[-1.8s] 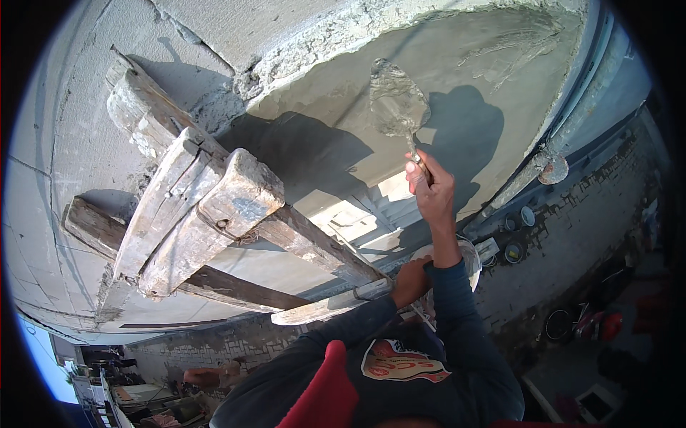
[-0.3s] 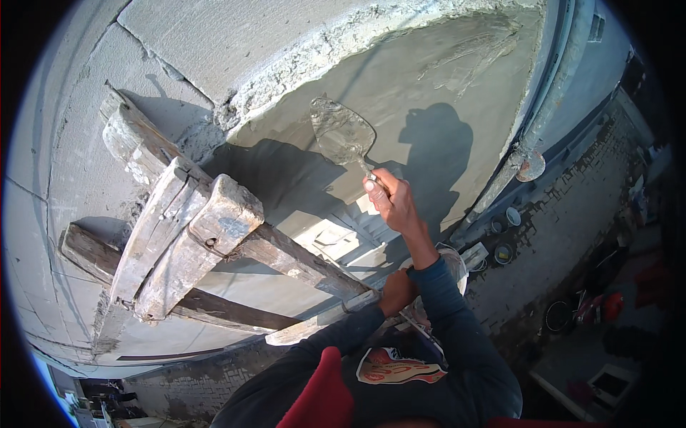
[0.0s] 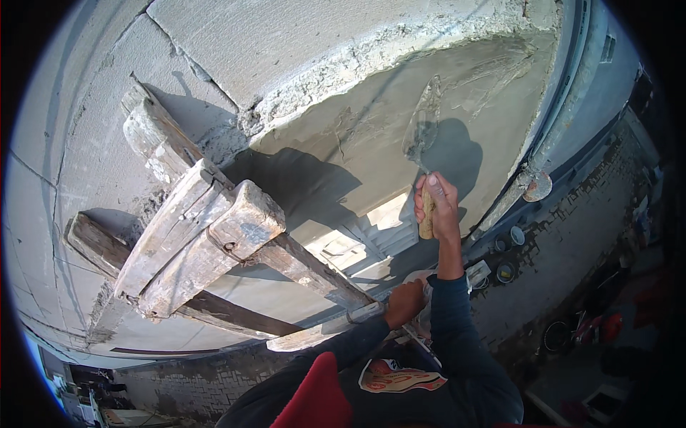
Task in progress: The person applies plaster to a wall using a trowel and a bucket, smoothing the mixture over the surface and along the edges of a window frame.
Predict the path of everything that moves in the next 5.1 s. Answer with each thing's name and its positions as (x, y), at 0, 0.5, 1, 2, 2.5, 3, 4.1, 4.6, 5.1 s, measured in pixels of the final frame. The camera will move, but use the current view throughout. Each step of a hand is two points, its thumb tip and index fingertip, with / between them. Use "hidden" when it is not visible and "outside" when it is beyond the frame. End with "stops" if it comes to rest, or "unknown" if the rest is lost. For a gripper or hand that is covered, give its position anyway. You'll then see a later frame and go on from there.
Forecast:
pointed trowel with wooden handle: (419, 155) (412, 147) (517, 121) (513, 119) (516, 117) (420, 181) (405, 174) (475, 154) (464, 163)
right hand: (434, 171)/(420, 187) (412, 181)/(415, 178) (530, 127)/(511, 126) (528, 129)/(510, 137) (527, 124)/(515, 132) (447, 189)/(441, 207) (423, 183)/(415, 203) (487, 161)/(473, 175) (482, 173)/(464, 185)

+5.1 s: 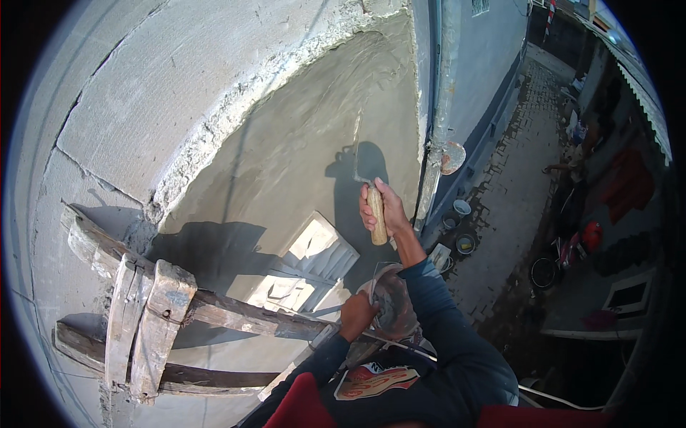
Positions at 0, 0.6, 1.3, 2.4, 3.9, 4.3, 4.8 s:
pointed trowel with wooden handle: (358, 173) (335, 120) (368, 99) (317, 162) (329, 146) (253, 254) (345, 155)
left hand: (379, 304)/(364, 299) (382, 305)/(367, 300) (381, 305)/(367, 300) (382, 302)/(369, 297) (381, 299)/(372, 293) (385, 298)/(378, 285) (381, 300)/(370, 296)
right hand: (379, 174)/(366, 192) (356, 124)/(358, 146) (383, 98)/(380, 119) (329, 178)/(328, 198) (337, 162)/(338, 179) (273, 265)/(282, 262) (348, 172)/(349, 185)

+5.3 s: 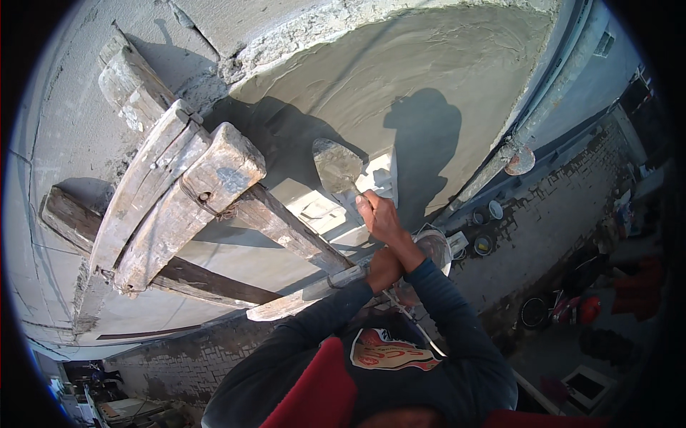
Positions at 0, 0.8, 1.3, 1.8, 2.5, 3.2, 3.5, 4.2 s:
pointed trowel with wooden handle: (346, 179) (347, 156) (304, 179) (334, 135) (317, 157) (318, 185) (313, 170) (306, 181)
right hand: (358, 195)/(364, 199) (358, 173)/(360, 184) (324, 194)/(333, 193) (346, 184)/(342, 172) (333, 188)/(337, 172) (339, 201)/(346, 206) (340, 196)/(336, 196) (325, 205)/(326, 191)

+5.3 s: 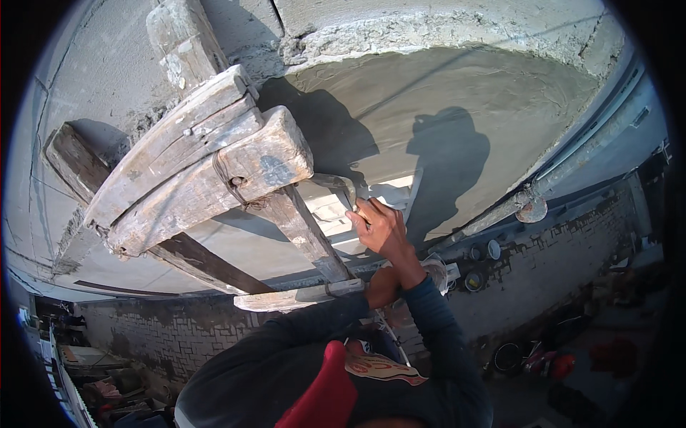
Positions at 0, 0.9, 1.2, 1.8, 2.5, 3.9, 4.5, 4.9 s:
pointed trowel with wooden handle: (344, 189) (533, 130) (429, 141) (563, 111) (534, 115) (540, 144) (592, 118) (574, 135)
small plastic plaster bucket: (428, 281) (415, 295) stops
left hand: (408, 283)/(407, 272) (400, 289)/(391, 276) stops
right hand: (351, 211)/(358, 199) (542, 141)/(528, 145) (453, 166)/(444, 179) (575, 125)/(562, 130) (550, 131)/(534, 135) (545, 152)/(534, 160) (601, 128)/(593, 132) (583, 145)/(569, 142)

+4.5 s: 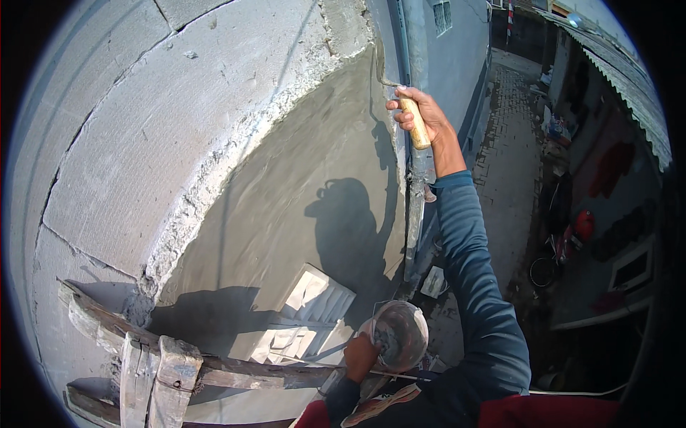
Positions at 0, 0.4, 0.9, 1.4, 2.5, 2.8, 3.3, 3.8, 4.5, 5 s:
pointed trowel with wooden handle: (387, 82) (387, 113) (392, 84) (398, 75) (380, 134) (399, 211) (445, 274) (453, 292) (445, 327) (446, 337)
small plastic plaster bucket: (398, 336) (397, 337) (398, 336) (399, 337) (398, 337) (394, 337) (406, 315) (406, 335) (405, 295) (396, 273)
left hand: (381, 342)/(366, 339) (381, 343)/(367, 340) (383, 342)/(369, 340) (382, 342)/(370, 339) (385, 339)/(371, 338) (382, 335)/(375, 333) (397, 315)/(388, 313) (395, 327)/(389, 328) (383, 296)/(377, 297) (374, 271)/(368, 248)
right hand: (400, 80)/(398, 92) (399, 113)/(390, 123) (408, 79)/(395, 89) (416, 65)/(407, 80) (384, 132)/(380, 143) (403, 212)/(397, 219) (431, 282)/(436, 290) (448, 306)/(449, 308) (435, 354)/(443, 345) (438, 361)/(447, 350)

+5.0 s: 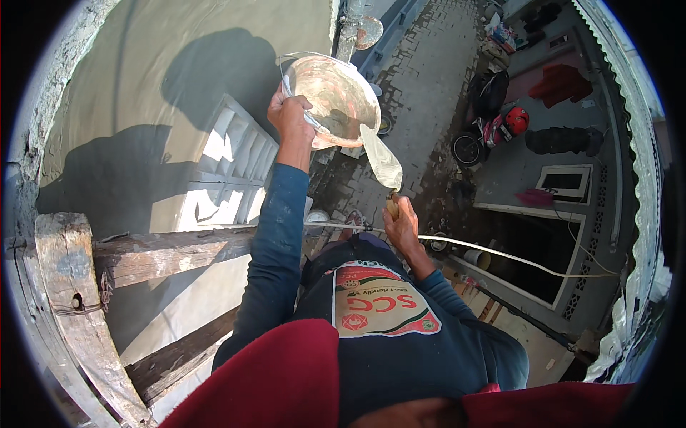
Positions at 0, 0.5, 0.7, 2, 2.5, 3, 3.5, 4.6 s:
pointed trowel with wooden handle: (391, 180) (386, 168) (402, 214) (407, 184) (409, 198) (390, 74) outside outside
small plastic plaster bucket: (332, 103) (355, 117) (336, 113) (325, 113) (317, 123) (313, 159) (322, 168) (326, 171)
left hand: (307, 100)/(298, 77) (328, 118)/(319, 91) (315, 117)/(303, 91) (291, 125)/(287, 105) (286, 134)/(279, 113) (291, 163)/(278, 144) (302, 176)/(286, 176) (306, 178)/(293, 176)
right hand: (386, 208)/(394, 195) (411, 181)/(392, 187) (427, 221)/(411, 230) (427, 197)/(414, 201) (430, 203)/(422, 213) (394, 114)/(394, 101) outside outside

